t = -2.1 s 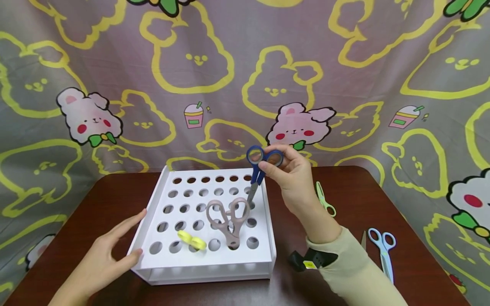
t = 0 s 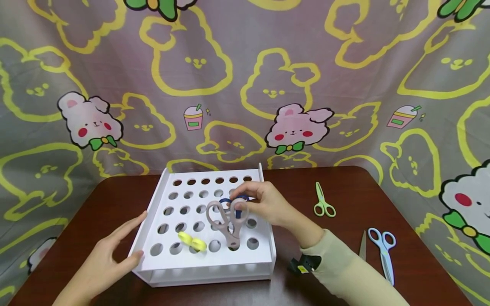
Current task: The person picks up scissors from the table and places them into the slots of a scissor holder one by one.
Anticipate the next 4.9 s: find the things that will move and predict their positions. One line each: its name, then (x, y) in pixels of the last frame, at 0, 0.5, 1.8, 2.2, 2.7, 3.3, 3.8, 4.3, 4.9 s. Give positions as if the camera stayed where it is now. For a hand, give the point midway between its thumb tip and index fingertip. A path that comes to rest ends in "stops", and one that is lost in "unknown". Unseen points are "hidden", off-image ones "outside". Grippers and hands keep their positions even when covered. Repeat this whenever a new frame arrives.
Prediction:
right hand: (232, 203) (238, 203) (313, 198) (323, 204) (324, 210) (319, 213) (314, 214) (314, 215) (315, 210)

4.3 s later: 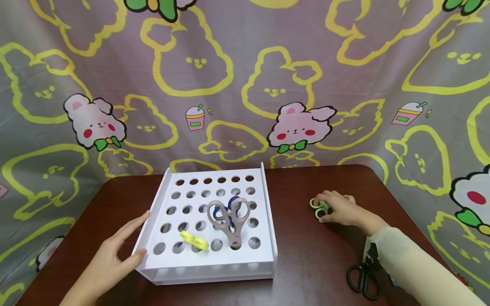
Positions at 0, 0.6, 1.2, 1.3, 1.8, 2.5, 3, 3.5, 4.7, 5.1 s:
light green scissors: (324, 207) (323, 210) (323, 212) (324, 211) (321, 207) (312, 200) (303, 191) (287, 175) (231, 170) (214, 185)
right hand: (317, 214) (318, 209) (321, 214) (321, 212) (318, 207) (310, 197) (303, 187) (292, 170) (237, 167) (221, 182)

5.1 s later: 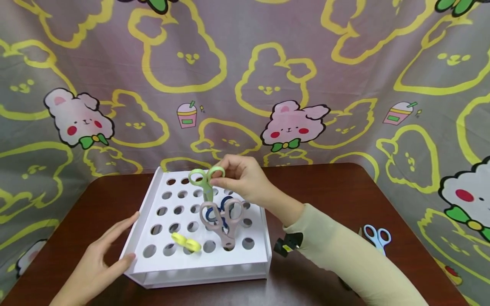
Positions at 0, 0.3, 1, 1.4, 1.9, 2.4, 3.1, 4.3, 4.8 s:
light green scissors: (207, 185) (197, 191) (194, 203) (191, 215) (192, 223) stops
right hand: (214, 182) (205, 187) (200, 198) (196, 208) (196, 212) (207, 198) (279, 183) (353, 262) (356, 273)

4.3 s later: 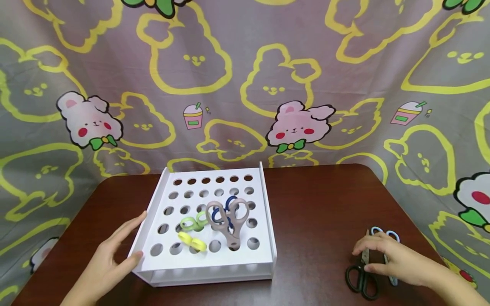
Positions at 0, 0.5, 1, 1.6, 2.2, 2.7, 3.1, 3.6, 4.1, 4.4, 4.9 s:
black scissors: (364, 263) (364, 263) (363, 264) (359, 260) (352, 260) (341, 257) (338, 253) (332, 252) (326, 242) (322, 233) (315, 217)
left hand: (145, 233) (145, 234) (146, 234) (145, 234) (144, 234) (145, 233) (145, 234) (145, 234) (145, 234) (147, 234) (142, 244)
right hand: (359, 263) (363, 275) (356, 279) (346, 276) (336, 265) (331, 262) (328, 257) (324, 254) (319, 241) (316, 233) (310, 217)

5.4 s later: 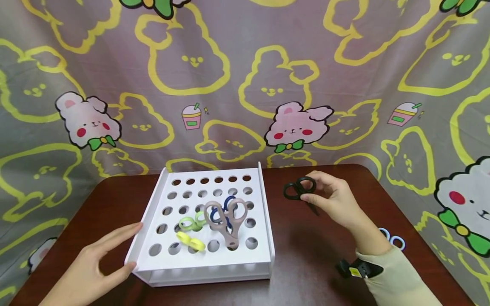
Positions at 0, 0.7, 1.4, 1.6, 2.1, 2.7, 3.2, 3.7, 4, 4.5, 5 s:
black scissors: (305, 195) (282, 174) (255, 165) (249, 169) (236, 176) (231, 182) (231, 191) (234, 191) (233, 193) (233, 198) (233, 202)
right hand: (301, 192) (282, 171) (256, 161) (248, 164) (236, 171) (231, 176) (231, 184) (234, 186) (233, 189) (234, 192) (236, 193)

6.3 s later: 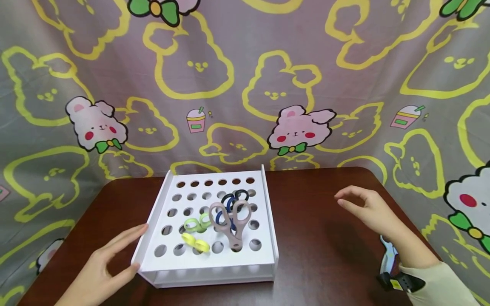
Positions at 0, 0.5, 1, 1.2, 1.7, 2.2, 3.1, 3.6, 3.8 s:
light blue scissors: (390, 252) (390, 252) (390, 252) (388, 252) (388, 253) (387, 253) (379, 248) (370, 242) (367, 238)
right hand: (336, 201) (361, 220) (382, 230) (386, 232) (381, 236) (374, 236) (366, 230) (360, 225) (359, 221)

